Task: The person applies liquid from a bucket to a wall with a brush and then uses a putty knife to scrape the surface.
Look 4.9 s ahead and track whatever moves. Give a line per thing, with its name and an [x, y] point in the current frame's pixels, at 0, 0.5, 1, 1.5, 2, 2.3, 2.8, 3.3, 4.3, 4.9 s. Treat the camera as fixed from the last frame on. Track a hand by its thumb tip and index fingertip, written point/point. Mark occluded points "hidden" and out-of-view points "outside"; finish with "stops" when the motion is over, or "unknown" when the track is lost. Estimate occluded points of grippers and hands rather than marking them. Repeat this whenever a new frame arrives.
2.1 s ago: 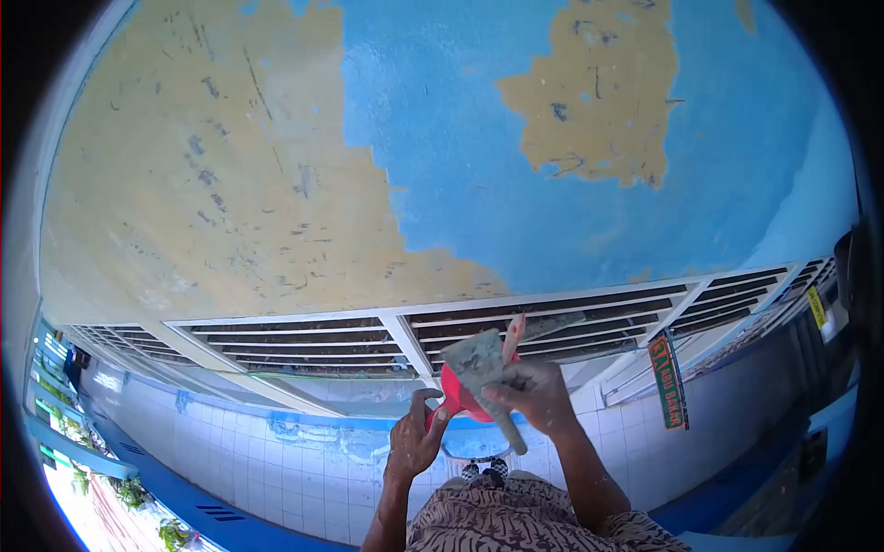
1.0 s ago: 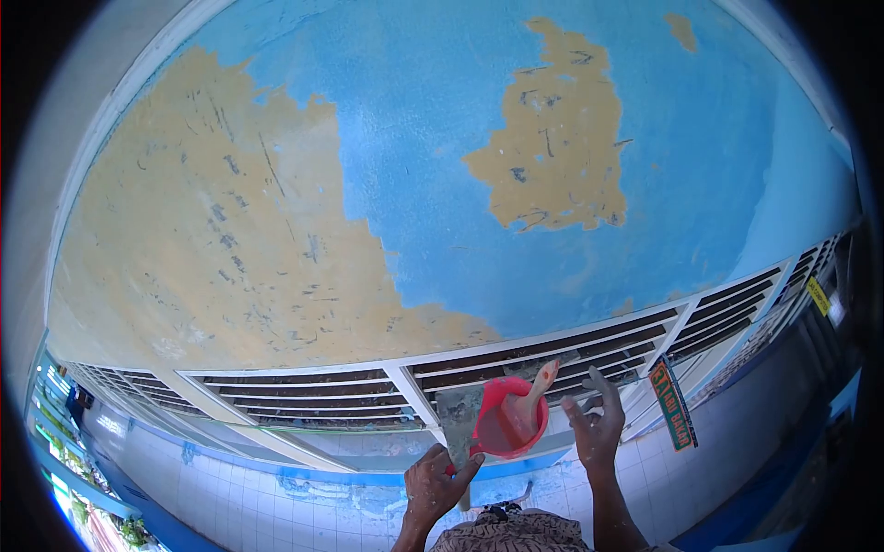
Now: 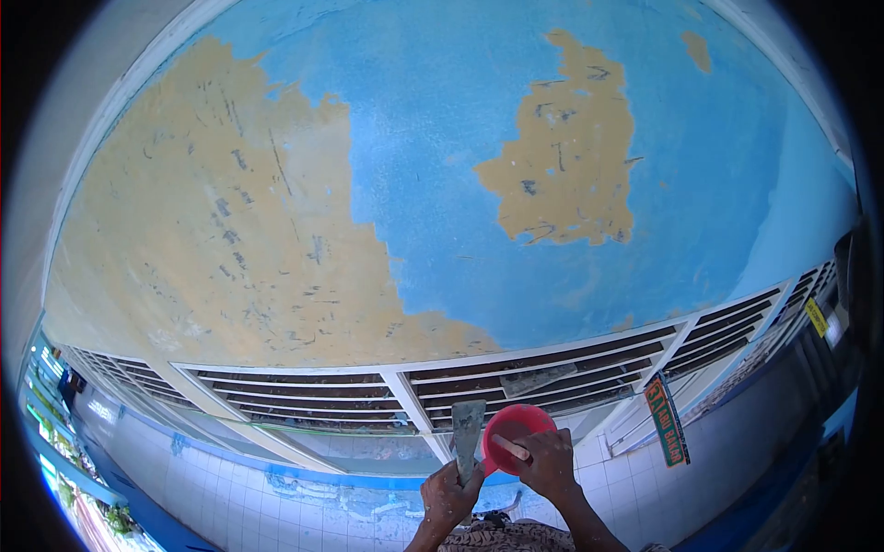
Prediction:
metal putty knife: [466, 443] [437, 432] [423, 420] [402, 390] [353, 331] [377, 380] [367, 428] [350, 439] [373, 443] [400, 442]
pink plastic dipper bucket: [519, 433] [487, 418] [474, 416] [455, 405] [445, 368] [442, 409] [423, 434] [412, 425] [436, 429] [459, 435]
wooden-handled paintbrush: [517, 450] [528, 419] [529, 401] [517, 400] [613, 153] [405, 271] [590, 279] [634, 307] [592, 92] outside
left hand: [484, 468]/[471, 474] [457, 456]/[450, 457] [437, 446]/[433, 446] [414, 425]/[402, 426] [373, 379]/[365, 381] [391, 413]/[380, 413] [385, 452]/[379, 452] [371, 452]/[371, 458] [391, 456]/[390, 461] [417, 458]/[412, 460]
right hand: [521, 452]/[514, 438] [519, 431]/[528, 413] [523, 410]/[529, 398] [499, 421]/[505, 399] [593, 172]/[600, 159] [427, 286]/[412, 248] [571, 282]/[585, 277] [616, 309]/[627, 302] [569, 95]/[575, 71] [484, 8]/[495, 7]

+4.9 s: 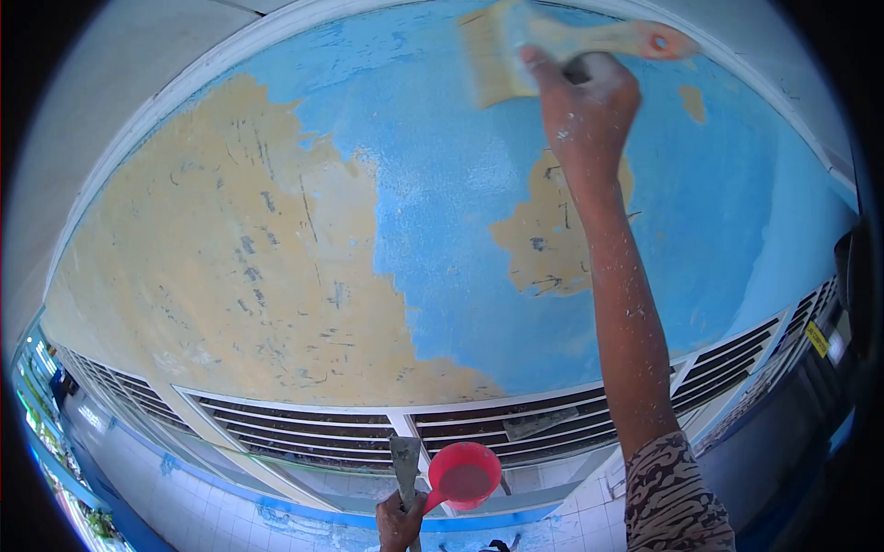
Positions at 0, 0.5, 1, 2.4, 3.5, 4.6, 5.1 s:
metal putty knife: [406, 480] [417, 470] [392, 463] [420, 481] [420, 493] [429, 345] [424, 361]
pink plastic dipper bucket: [464, 475] [484, 464] [464, 458] [486, 473] [477, 484] [544, 483] [542, 479]
wooden-handled paintbrush: [555, 44] [708, 135] [653, 341] [470, 483] [463, 494] [566, 481] [563, 477]
left hand: [422, 496]/[417, 498] [435, 486]/[431, 490] [411, 481]/[410, 489] [436, 496]/[432, 504] [437, 506]/[431, 512] [440, 383]/[429, 341] [439, 366]/[400, 338]
right hand: [506, 79]/[516, 77] [699, 134]/[700, 131] [645, 349]/[652, 342] [549, 458]/[550, 452] [497, 489]/[500, 480] [556, 497]/[547, 487] [552, 493]/[546, 481]

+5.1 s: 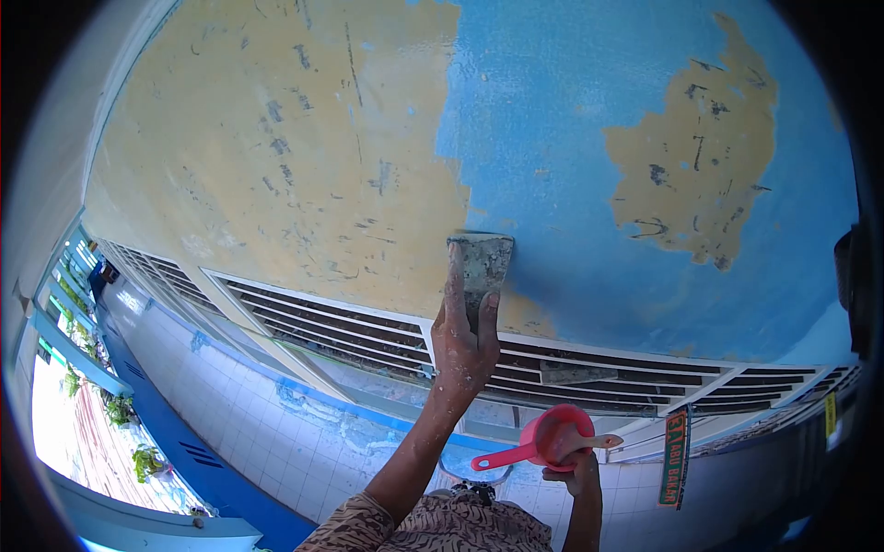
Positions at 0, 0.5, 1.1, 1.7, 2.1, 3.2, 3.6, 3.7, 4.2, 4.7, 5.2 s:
metal putty knife: [477, 280] [475, 267] [481, 233] [482, 265] [480, 261] [486, 253] [489, 240] [490, 239] [485, 216] [469, 218] [460, 205]
pink plastic dipper bucket: [559, 437] [560, 436] [540, 438] [565, 436] [568, 437] [563, 434] [569, 433] [572, 433] stops
wooden-handled paintbrush: [580, 443] [579, 439] [559, 440] [582, 441] [585, 442] [582, 439] [588, 437] stops
left hand: [493, 291]/[452, 246] [495, 287]/[474, 239] [502, 254]/[485, 203] [499, 287]/[481, 237] [498, 282]/[482, 231] [505, 277]/[486, 225] [514, 262]/[493, 206] [516, 265]/[495, 207] [510, 243]/[484, 189] [494, 246]/[466, 197] [488, 225]/[460, 174]
right hand: [564, 458]/[562, 441] [563, 453]/[560, 440] [548, 445]/[544, 436] [573, 445]/[568, 437] [575, 446]/[569, 440] [574, 434]/[566, 434] [580, 436]/[571, 431] [580, 437]/[572, 432] [587, 434]/[577, 432] [589, 435]/[581, 428] [580, 438]/[574, 431]

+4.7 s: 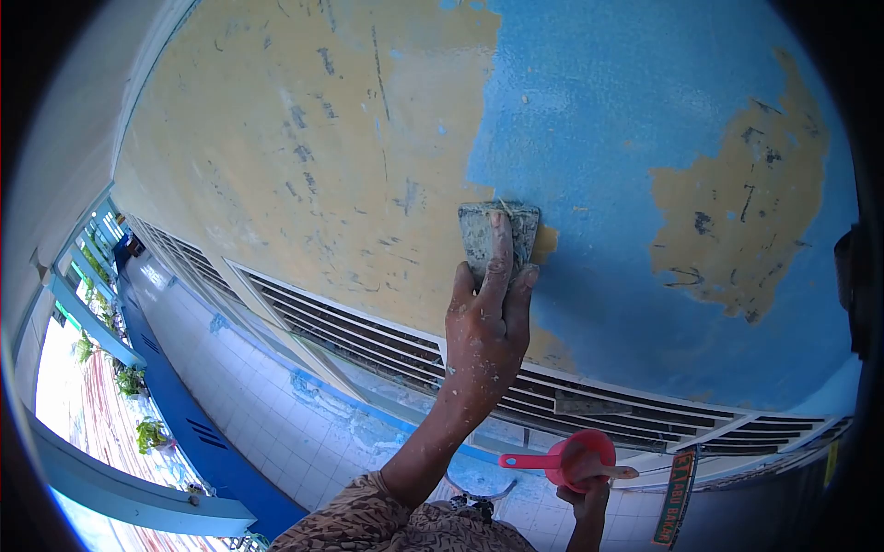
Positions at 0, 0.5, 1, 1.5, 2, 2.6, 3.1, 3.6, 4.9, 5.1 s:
metal putty knife: [497, 250] [489, 235] [480, 245] [477, 238] [474, 183] [483, 217] [482, 196] [491, 220] [456, 205] [458, 210]
pink plastic dipper bucket: [583, 461] [581, 458] [581, 459] [573, 460] [622, 405] [710, 348] [712, 348] [709, 345] [712, 337] [728, 321]
wooden-handled paintbrush: [599, 469] [597, 468] [599, 469] [592, 468] [660, 368] [733, 411] [753, 413] [766, 367] [805, 393] [832, 376]
left hand: [521, 282]/[496, 227] [517, 260]/[492, 202] [508, 274]/[489, 211] [504, 260]/[481, 193] [500, 220]/[484, 151] [505, 249]/[497, 186] [513, 231]/[490, 162] [519, 238]/[501, 179] [488, 230]/[468, 172] [488, 229]/[466, 179]
right hand: [594, 470]/[587, 461] [585, 471]/[580, 462] [586, 467]/[580, 460] [571, 462]/[570, 444] [656, 404]/[647, 368] [710, 298]/[691, 287] [720, 305]/[696, 291] [747, 318]/[697, 292] [748, 293]/[725, 277] [784, 328]/[770, 320]

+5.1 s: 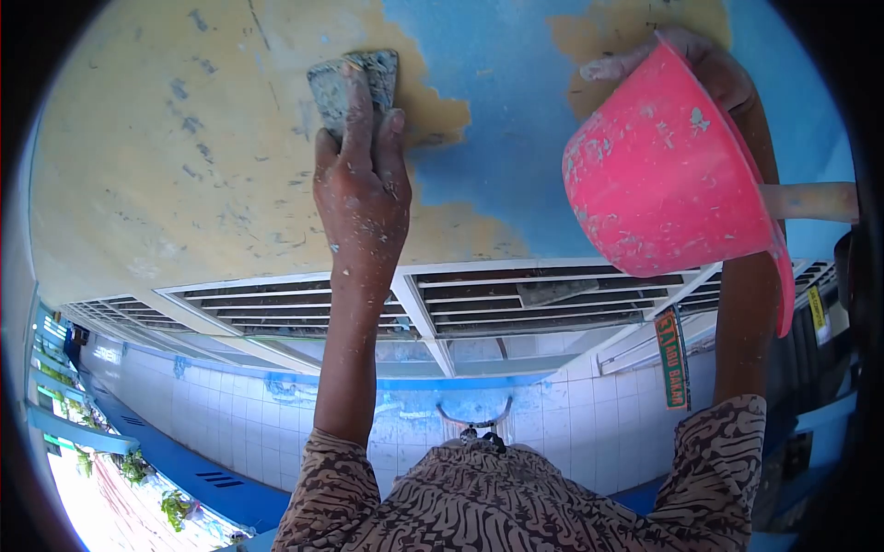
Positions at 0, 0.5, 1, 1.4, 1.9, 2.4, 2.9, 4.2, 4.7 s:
metal putty knife: [356, 110] [372, 130] [438, 114] [450, 148] [427, 108] [440, 120] [417, 35] [380, 23] [381, 67]
pink plastic dipper bucket: [667, 168] [659, 179] [663, 163] [657, 161] [648, 151] [639, 148] [643, 157] [649, 181] [652, 184]
wooden-handled paintbrush: [794, 201] [769, 214] [757, 179] [743, 153] [730, 139] [701, 129] [685, 158] [676, 233] [685, 238]
left hand: [393, 119]/[357, 79] [402, 145]/[369, 101] [467, 131]/[444, 76] [484, 160]/[449, 106] [468, 128]/[428, 73] [476, 122]/[441, 69] [459, 54]/outside [425, 42]/outside [416, 83]/[376, 24]
right hand: [727, 165]/[710, 160] [716, 223]/[696, 217] [698, 121]/[663, 110] [700, 158]/[667, 148] [678, 173]/[645, 165] [675, 185]/[645, 175] [663, 152]/[636, 143] [651, 146]/[604, 124] [663, 149]/[592, 122]

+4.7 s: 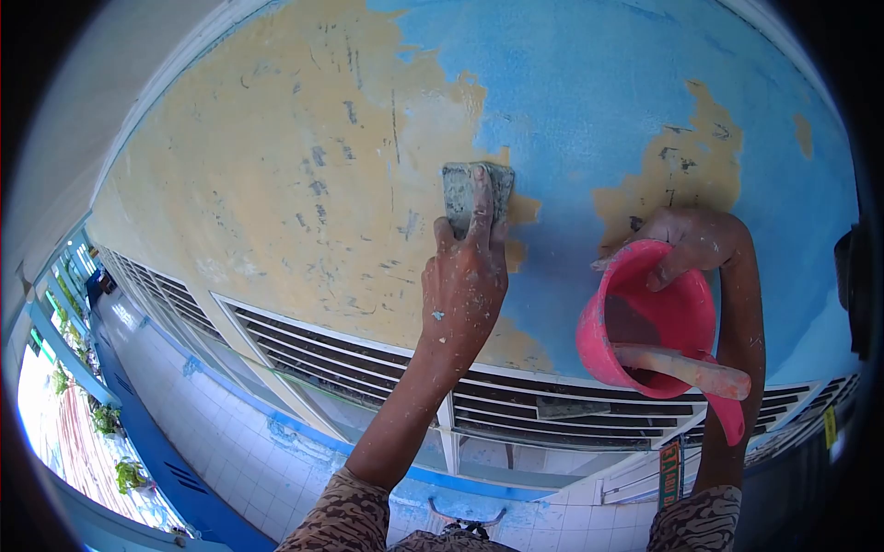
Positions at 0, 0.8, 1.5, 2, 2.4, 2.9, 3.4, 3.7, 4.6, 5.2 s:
metal putty knife: [477, 207] [470, 152] [449, 167] [459, 159] [482, 166] [492, 211] [498, 175] [505, 165] [522, 181] [511, 257]
left hand: [497, 225]/[480, 173] [494, 181]/[467, 120] [472, 185]/[446, 134] [481, 173]/[457, 129] [499, 185]/[486, 129] [509, 239]/[497, 184] [516, 215]/[501, 156] [525, 208]/[510, 143] [542, 213]/[527, 153] [530, 286]/[520, 232]
right hand: [659, 295]/[612, 272] [656, 293]/[613, 266] [667, 297]/[620, 276] [653, 299]/[605, 276] [660, 295]/[616, 271] [677, 263]/[635, 243] [632, 278]/[588, 258] [642, 285]/[602, 266] [664, 285]/[632, 271] [650, 287]/[600, 263]

